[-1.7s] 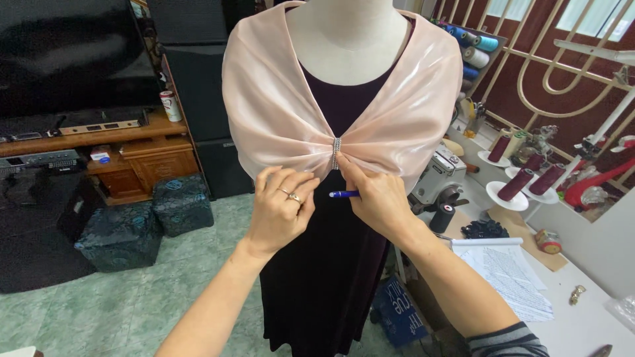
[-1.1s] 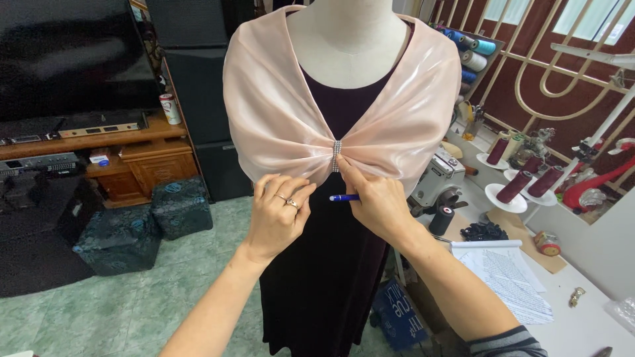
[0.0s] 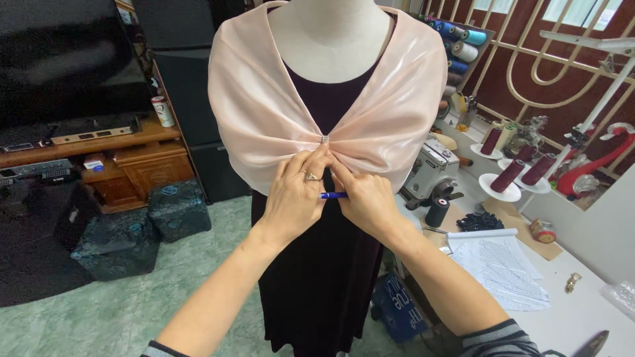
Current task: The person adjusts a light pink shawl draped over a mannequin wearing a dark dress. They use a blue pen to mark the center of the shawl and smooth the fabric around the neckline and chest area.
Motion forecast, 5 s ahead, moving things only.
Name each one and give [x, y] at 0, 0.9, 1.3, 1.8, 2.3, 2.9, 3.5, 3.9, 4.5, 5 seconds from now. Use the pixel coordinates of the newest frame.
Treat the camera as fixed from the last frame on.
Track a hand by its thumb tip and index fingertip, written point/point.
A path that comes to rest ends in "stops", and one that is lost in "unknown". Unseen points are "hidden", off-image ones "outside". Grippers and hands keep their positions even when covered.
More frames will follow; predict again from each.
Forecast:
light pink satin shawl: [326, 121] [322, 121] [324, 120] [327, 122] [325, 123] [317, 121] stops
blue pen: [334, 195] [414, 191] [426, 184] [488, 191] [336, 183] [335, 178] [331, 179] [329, 179] [327, 182] [324, 184]
left hand: [318, 185]/[330, 162] [319, 188]/[326, 169] [317, 190]/[324, 171] [319, 191]/[324, 172] [319, 195]/[324, 175] [313, 197]/[317, 174] [292, 236]/[297, 235] [282, 238]/[285, 240] [274, 86]/[287, 84] [279, 56]/[290, 60]
right hand: [336, 181]/[327, 156] [415, 163]/[399, 174] [435, 154]/[432, 157] [466, 174]/[465, 178] [335, 177]/[322, 150] [331, 178]/[322, 148] [330, 179]/[322, 146] [328, 179]/[321, 144] [333, 188]/[322, 141] [332, 186]/[321, 142]

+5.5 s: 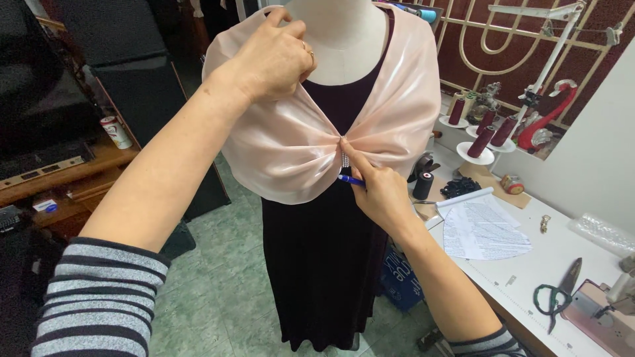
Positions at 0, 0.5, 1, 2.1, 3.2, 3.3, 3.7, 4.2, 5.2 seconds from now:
light pink satin shawl: [331, 119] [331, 120] [332, 119] [335, 119] [332, 118] [333, 118] [331, 119] [329, 119] [295, 157]
blue pen: [352, 180] [352, 181] [353, 181] [352, 181] [352, 181] [352, 181] [350, 181] [362, 180] [531, 228]
left hand: [293, 66]/[296, 80] [286, 60]/[292, 70] [268, 28]/[282, 31] [265, 80]/[296, 53] [265, 87]/[270, 100] [264, 88]/[270, 96] [265, 96]/[276, 89] [289, 130]/[300, 125] [356, 249]/[368, 251]
right hand: [357, 181]/[343, 141] [360, 181]/[345, 141] [360, 179]/[345, 140] [359, 182]/[344, 140] [359, 182]/[344, 138] [359, 181]/[343, 138] [352, 176]/[339, 140] [348, 184]/[339, 141] [525, 229]/[519, 226]

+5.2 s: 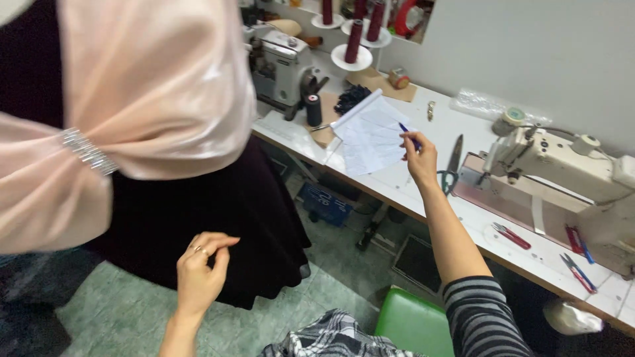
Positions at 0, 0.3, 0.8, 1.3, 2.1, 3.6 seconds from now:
blue pen: [409, 135] [434, 157] [488, 211] [566, 247] [550, 242] [550, 242]
small metal safety pin: [409, 180] [409, 180] [409, 180] [409, 180] hidden outside
left hand: [222, 245]/[237, 241] [250, 240]/[263, 237] [307, 225]/[318, 227] [358, 226]/[367, 231] [314, 237]/[322, 238] [424, 245]/[432, 254]
right hand: [405, 137]/[400, 135] [428, 167]/[427, 159] [483, 222]/[479, 215] [557, 256]/[552, 254] [405, 180]/[415, 179] outside

